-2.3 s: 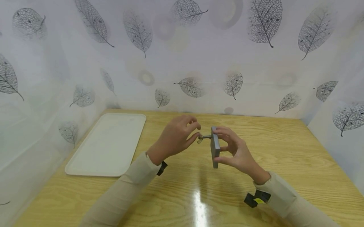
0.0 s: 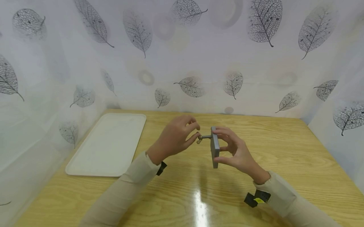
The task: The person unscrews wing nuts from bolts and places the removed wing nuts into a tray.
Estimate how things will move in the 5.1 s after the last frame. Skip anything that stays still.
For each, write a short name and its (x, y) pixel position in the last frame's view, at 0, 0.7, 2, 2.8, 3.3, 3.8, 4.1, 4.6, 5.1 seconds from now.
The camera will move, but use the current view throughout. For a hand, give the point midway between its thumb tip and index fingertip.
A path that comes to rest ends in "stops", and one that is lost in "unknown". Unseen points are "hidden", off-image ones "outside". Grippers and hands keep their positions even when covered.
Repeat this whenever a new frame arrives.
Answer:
left hand: (198, 133) (199, 142) (198, 141) (198, 141) (198, 136) (196, 136) (197, 142) (198, 137) (201, 135)

